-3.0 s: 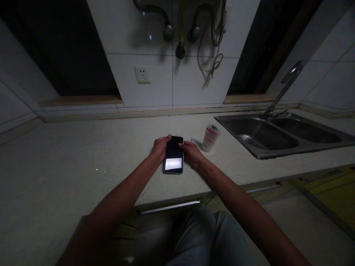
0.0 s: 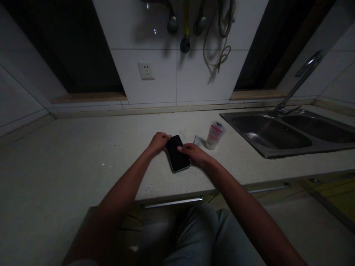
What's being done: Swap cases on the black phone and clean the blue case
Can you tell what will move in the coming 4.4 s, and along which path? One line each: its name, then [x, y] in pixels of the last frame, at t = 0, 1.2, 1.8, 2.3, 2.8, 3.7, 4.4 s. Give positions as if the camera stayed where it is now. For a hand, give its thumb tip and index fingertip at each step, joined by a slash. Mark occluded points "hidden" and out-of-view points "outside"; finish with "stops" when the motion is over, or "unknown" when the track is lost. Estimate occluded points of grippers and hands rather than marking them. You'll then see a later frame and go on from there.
black phone: [178, 154] [175, 157] [175, 157] [175, 157] [175, 157] [172, 147] [173, 149]
blue phone case: [178, 155] [175, 159] [175, 159] [175, 159] [175, 158] [172, 148] [173, 151]
left hand: [171, 137]/[170, 142] [168, 140]/[168, 142] [164, 133]/[163, 137] [162, 135]/[162, 138] [175, 142]/[165, 148] [170, 135]/[174, 138] [168, 130]/[179, 134]
right hand: [177, 149]/[180, 154] [181, 149]/[181, 153] [189, 139]/[186, 142] [188, 147]/[188, 149] [181, 148]/[182, 151] [178, 144]/[175, 148] [183, 139]/[180, 142]

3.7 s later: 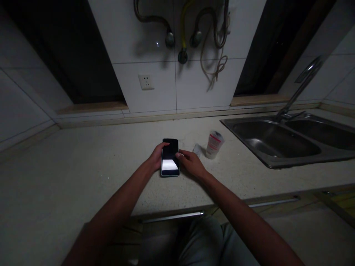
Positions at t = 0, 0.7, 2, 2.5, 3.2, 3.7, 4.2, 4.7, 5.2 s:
black phone: [170, 157] [172, 160] [171, 158] [172, 159] [170, 155] [168, 154] [167, 152] [167, 152] [171, 149]
blue phone case: [170, 159] [172, 161] [171, 160] [172, 160] [170, 157] [168, 155] [167, 154] [167, 154] [171, 151]
left hand: [169, 144]/[173, 147] [167, 140]/[178, 143] [165, 137]/[173, 147] [166, 139]/[177, 145] [162, 137]/[173, 140] [163, 138]/[169, 140] [158, 134]/[169, 138] [158, 134]/[169, 138] [168, 136]/[162, 137]
right hand: [176, 154]/[174, 158] [182, 149]/[179, 152] [182, 151]/[178, 153] unknown

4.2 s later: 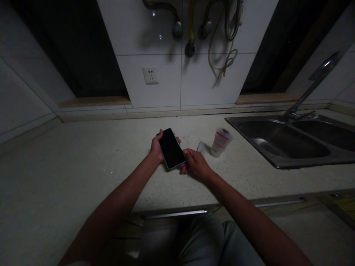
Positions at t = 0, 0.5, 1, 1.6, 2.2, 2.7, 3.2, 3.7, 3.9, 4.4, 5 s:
black phone: [172, 149] [172, 149] [176, 146] [175, 145] [174, 143] [172, 145] [173, 146] [174, 149] [175, 150] [176, 152] [165, 143]
blue phone case: [172, 150] [172, 150] [176, 147] [179, 144] [177, 140] [174, 140] [175, 141] [176, 144] [177, 146] [184, 142] [190, 146]
left hand: [163, 130]/[174, 134] [163, 129]/[174, 134] [173, 132]/[167, 133] [184, 146]/[176, 137] [181, 150]/[176, 135] [175, 144]/[173, 142] [174, 144]/[173, 142] [174, 149]/[175, 145] [173, 152]/[176, 146] [176, 152]/[181, 150] [172, 146]/[162, 140]
right hand: [182, 150]/[183, 160] [183, 151]/[182, 161] [185, 147]/[184, 155] [183, 150]/[183, 156] [181, 157]/[181, 154] [181, 151]/[178, 149] [182, 154]/[176, 150] [183, 159]/[176, 153] [184, 160]/[176, 152] [192, 149]/[188, 146] [197, 148]/[197, 142]

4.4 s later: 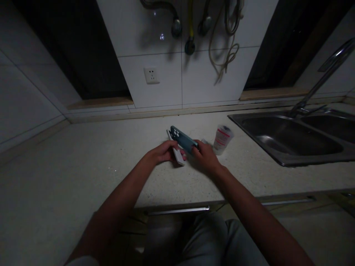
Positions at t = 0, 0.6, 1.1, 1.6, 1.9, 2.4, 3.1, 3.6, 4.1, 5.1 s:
black phone: [176, 150] [165, 142] [163, 147] [163, 148] [163, 149] [163, 149] [162, 153] stops
blue phone case: [184, 140] [190, 144] [184, 152] [184, 152] [183, 152] [183, 152] [180, 154] stops
clear bottle with pink label: [223, 139] [223, 139] [223, 139] [223, 139] [223, 139] [223, 139] [223, 139] [223, 139] [224, 135] [203, 142]
left hand: [177, 150]/[182, 148] [174, 144]/[163, 139] [173, 147]/[162, 143] [172, 147]/[159, 144] [172, 147]/[159, 144] [173, 148]/[160, 143] [170, 141]/[158, 140] [177, 145]/[177, 139] [184, 148]/[186, 144] [198, 151]/[196, 143]
right hand: [192, 147]/[189, 144] [198, 145]/[198, 140] [193, 152]/[192, 146] [193, 152]/[192, 146] [192, 152]/[192, 146] [193, 153]/[191, 146] [191, 151]/[190, 148] [223, 141]/[227, 138] [215, 134]/[228, 133] [207, 136]/[202, 137]

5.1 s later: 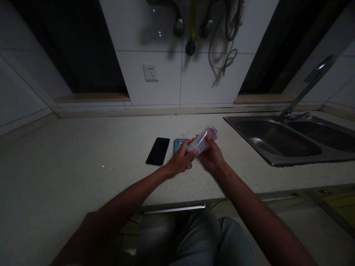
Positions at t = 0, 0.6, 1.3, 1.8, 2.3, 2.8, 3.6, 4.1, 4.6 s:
clear bottle with pink label: [202, 141] [203, 142] [202, 142] [202, 140] [206, 140] [221, 140] [221, 141] [220, 137] [207, 140]
small gray cloth: [204, 143] [204, 143] [204, 143] [204, 143] [204, 143] [204, 143] [197, 151] [191, 152] [194, 159]
left hand: [197, 151]/[194, 142] [196, 152]/[197, 141] [195, 148]/[195, 141] [191, 142]/[191, 140] unknown
right hand: [206, 135]/[200, 137] [206, 135]/[204, 138] [206, 135]/[203, 137] [207, 134]/[201, 136] [217, 132]/[211, 132] [234, 135]/[227, 135] [233, 134]/[227, 136] [226, 130]/[223, 132] [205, 137]/[207, 135]

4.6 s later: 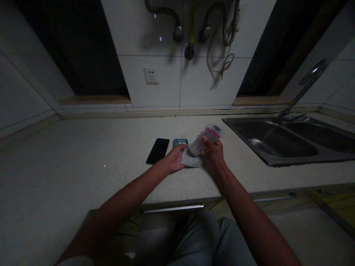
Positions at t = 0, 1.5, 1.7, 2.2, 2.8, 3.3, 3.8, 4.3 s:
clear bottle with pink label: [205, 140] [212, 142] [209, 142] [198, 145] [202, 142] [221, 137] stops
small gray cloth: [191, 158] [183, 154] [185, 157] [185, 157] [185, 157] [177, 148] [177, 147] [186, 150]
left hand: [188, 146]/[195, 148] [184, 142]/[187, 143] [187, 144]/[191, 145] [186, 145]/[186, 144] [186, 143]/[188, 145] [175, 133]/[174, 137] [178, 137]/[175, 140] [183, 139]/[185, 140]
right hand: [203, 138]/[205, 136] [221, 132]/[217, 135] [218, 132]/[214, 134] [188, 147]/[192, 141] [193, 142]/[195, 139] [213, 136]/[220, 137] [206, 142]/[209, 139] [191, 143]/[192, 145]

